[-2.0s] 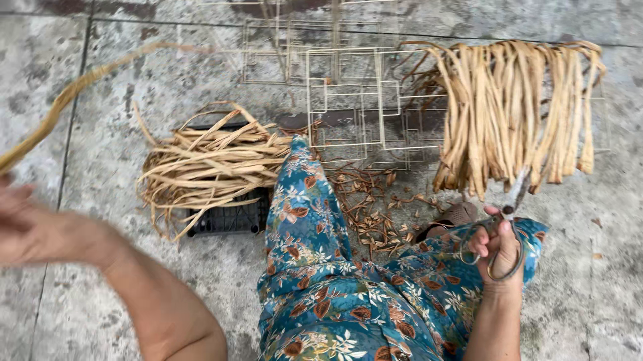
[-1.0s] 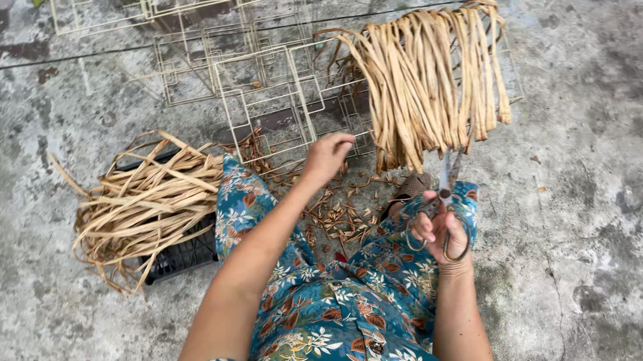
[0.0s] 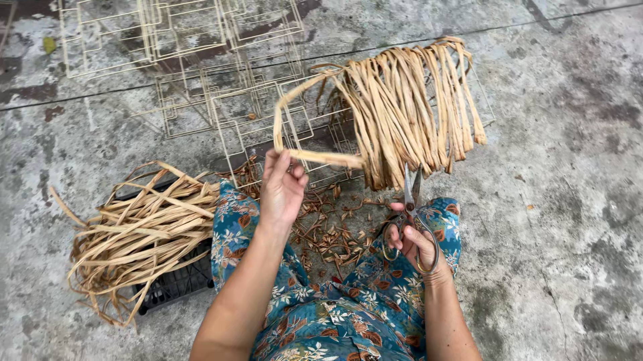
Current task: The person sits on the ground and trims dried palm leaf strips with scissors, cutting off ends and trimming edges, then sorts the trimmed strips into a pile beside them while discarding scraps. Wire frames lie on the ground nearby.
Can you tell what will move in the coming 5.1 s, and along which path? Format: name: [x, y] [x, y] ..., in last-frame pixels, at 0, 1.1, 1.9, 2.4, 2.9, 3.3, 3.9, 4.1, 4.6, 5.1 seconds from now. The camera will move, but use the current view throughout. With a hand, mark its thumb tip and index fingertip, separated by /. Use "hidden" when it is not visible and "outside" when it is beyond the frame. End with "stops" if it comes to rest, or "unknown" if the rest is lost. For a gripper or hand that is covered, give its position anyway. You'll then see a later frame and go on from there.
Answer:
large metal scissors: [410, 209] [420, 208] [381, 229] [360, 235] [378, 225] [335, 228] [346, 252] [335, 258] [372, 246] [374, 247]
dried palm leaf strip: [278, 135] [346, 239] [343, 214] [345, 209] [332, 212] [271, 249] [322, 210] [317, 213] [299, 217] [258, 202]
left hand: [289, 157]/[287, 157] [363, 247]/[356, 228] [339, 222]/[342, 214] [339, 221]/[345, 220] [329, 217]/[339, 217] [226, 209]/[237, 201] [313, 213]/[319, 211] [324, 221]/[334, 222] [283, 196]/[298, 208] [236, 187]/[254, 194]
right hand: [407, 230]/[395, 207] [371, 236]/[399, 195] [350, 257]/[373, 204] [339, 266]/[361, 220] [346, 254]/[359, 223] [334, 247]/[339, 220] [348, 253]/[342, 233] [343, 255]/[334, 235] [355, 256]/[372, 228] [372, 268]/[369, 244]

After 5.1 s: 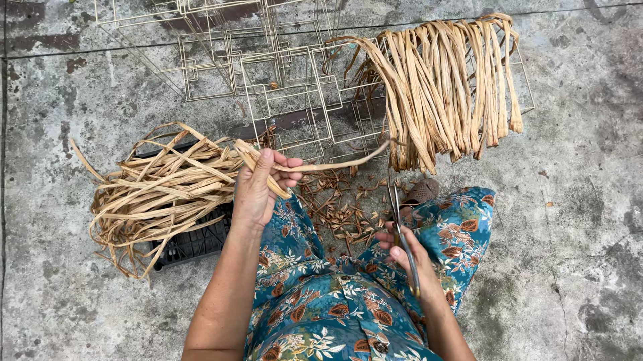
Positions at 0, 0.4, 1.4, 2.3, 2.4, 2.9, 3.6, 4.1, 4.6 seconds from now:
large metal scissors: [396, 226] [396, 197] [406, 201] [414, 197] [412, 196] [412, 191] [429, 178] [448, 181] [423, 202]
dried palm leaf strip: [286, 168] [291, 187] [38, 177] hidden hidden hidden hidden hidden hidden
dried palm leaf strip: hidden hidden hidden [395, 104] [394, 94] [379, 88] [338, 207] [376, 208] [378, 186]
left hand: [266, 151]/[283, 160] [271, 162]/[287, 173] [84, 186]/[68, 165] [399, 139]/[413, 129] [398, 136]/[419, 127] [399, 109]/[400, 105] [348, 186]/[353, 191] [370, 199]/[374, 191] [375, 193]/[380, 182]
right hand: [393, 246]/[390, 222] [394, 212]/[383, 203] [402, 207]/[394, 205] [409, 201]/[399, 196] [408, 199]/[399, 193] [408, 198]/[400, 191] [403, 207]/[408, 178] [400, 202]/[420, 173] [390, 222]/[415, 178]

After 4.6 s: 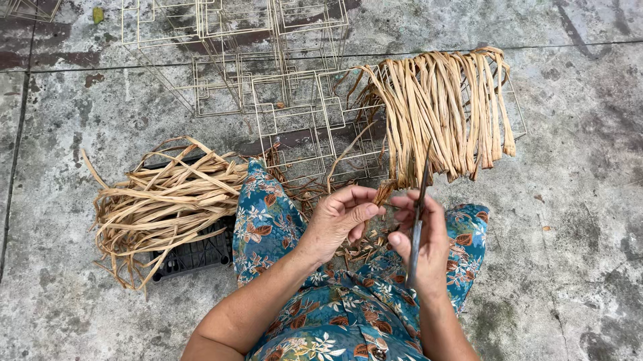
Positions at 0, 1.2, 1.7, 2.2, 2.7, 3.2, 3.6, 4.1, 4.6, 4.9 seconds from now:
large metal scissors: [419, 216] [370, 233] [370, 235] [343, 251] [388, 228] [413, 216] [449, 206] [476, 217] [485, 220] [491, 223]
dried palm leaf strip: [377, 201] [357, 205] [289, 277] [350, 204] [341, 215] [272, 248] hidden hidden hidden hidden
left hand: [373, 207]/[378, 197] [357, 199]/[358, 194] [272, 165]/[275, 166] [359, 196]/[358, 190] [351, 214]/[354, 209] [241, 173]/[253, 169] unknown
right hand: [387, 234]/[412, 193] [355, 239]/[366, 209] [369, 240]/[372, 217] [352, 259]/[348, 231] [385, 258]/[379, 226] [402, 231]/[397, 222] [439, 218]/[434, 212] [470, 230]/[460, 220] [475, 234]/[466, 221] [477, 236]/[469, 222]

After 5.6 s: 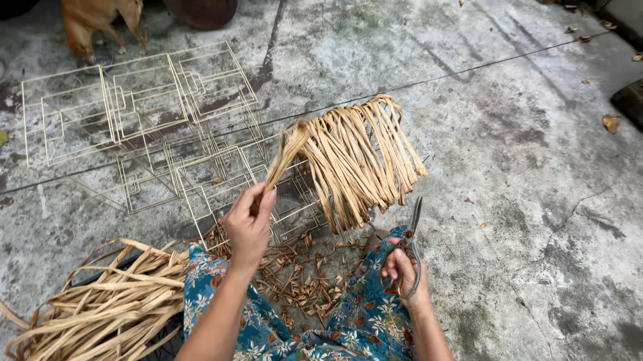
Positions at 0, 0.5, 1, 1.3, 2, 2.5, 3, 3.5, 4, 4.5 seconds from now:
large metal scissors: [409, 236] [384, 233] [381, 233] [361, 255] [337, 268] [347, 261] [333, 261] [309, 310] [342, 263] [364, 257]
dried palm leaf strip: [281, 165] [324, 255] [328, 281] [311, 290] [312, 295] [307, 287] [211, 298] [295, 255] [291, 276] [249, 342]
left hand: [274, 196]/[272, 188] [306, 280]/[315, 277] [318, 283]/[317, 258] [315, 261]/[320, 251] [313, 260]/[316, 258] [305, 257]/[311, 253] [159, 246]/[160, 237] [304, 255]/[313, 248] [303, 277]/[307, 266] [217, 268]/[222, 262]
right hand: [397, 251]/[392, 240] [356, 256]/[366, 229] [342, 256]/[358, 230] [335, 272]/[348, 234] [317, 301]/[332, 257] [320, 295]/[328, 265] [339, 284]/[337, 257] [316, 310]/[305, 289] [332, 293]/[337, 263] [353, 271]/[353, 259]

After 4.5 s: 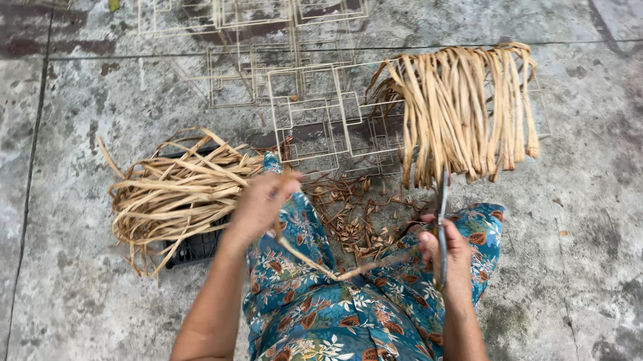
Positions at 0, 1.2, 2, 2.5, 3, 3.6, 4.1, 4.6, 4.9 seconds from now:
large metal scissors: [440, 223] [489, 222] [485, 220] [476, 217] [482, 222] [479, 220] [480, 219] [472, 214] [504, 214]
dried palm leaf strip: [306, 261] [174, 195] stops
dried palm leaf strip: hidden hidden hidden hidden hidden [406, 101] [413, 68] [313, 153] [363, 203]
left hand: [295, 184]/[298, 180] [345, 159]/[347, 150] [378, 163]/[389, 148] [386, 166]/[385, 156] [397, 146]/[397, 148] [413, 122]/[412, 119] [416, 52]/[423, 42] [288, 144]/[292, 133] [337, 193]/[348, 187]
right hand: [423, 233]/[426, 221] [471, 229]/[470, 219] [463, 228]/[465, 217] [453, 227]/[457, 215] [459, 230]/[462, 218] [454, 229]/[458, 217] [456, 227]/[458, 215] [441, 226]/[452, 211] [448, 235]/[469, 203]

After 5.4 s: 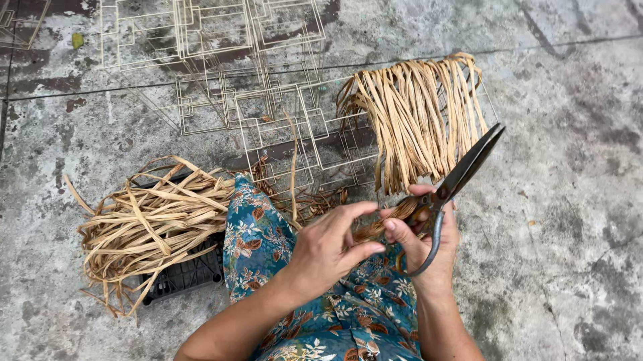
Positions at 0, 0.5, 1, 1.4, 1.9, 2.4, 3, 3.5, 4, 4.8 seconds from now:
large metal scissors: [441, 194] [421, 221] [383, 243] [383, 244] [387, 235] [347, 195] [339, 230] [360, 212] [442, 204] [451, 215]
dried palm leaf strip: [367, 231] [355, 237] [346, 219] [348, 223] [310, 242] [247, 285] [303, 212] [299, 225] [72, 242] hidden
left hand: [375, 249]/[370, 213] [360, 215]/[373, 212] [364, 221]/[370, 229] [366, 223]/[368, 226] [279, 205]/[302, 207] [180, 240]/[213, 239] [314, 216]/[315, 211] [306, 232]/[308, 229] outside [301, 184]/[297, 172]
right hand: [390, 219]/[416, 190] [390, 249]/[404, 205] [360, 275]/[384, 228] [362, 265]/[377, 233] [372, 245]/[377, 231] [344, 201]/[337, 204] [324, 241]/[330, 219] [352, 227]/[352, 218] [434, 212]/[426, 209] [440, 221]/[434, 213]

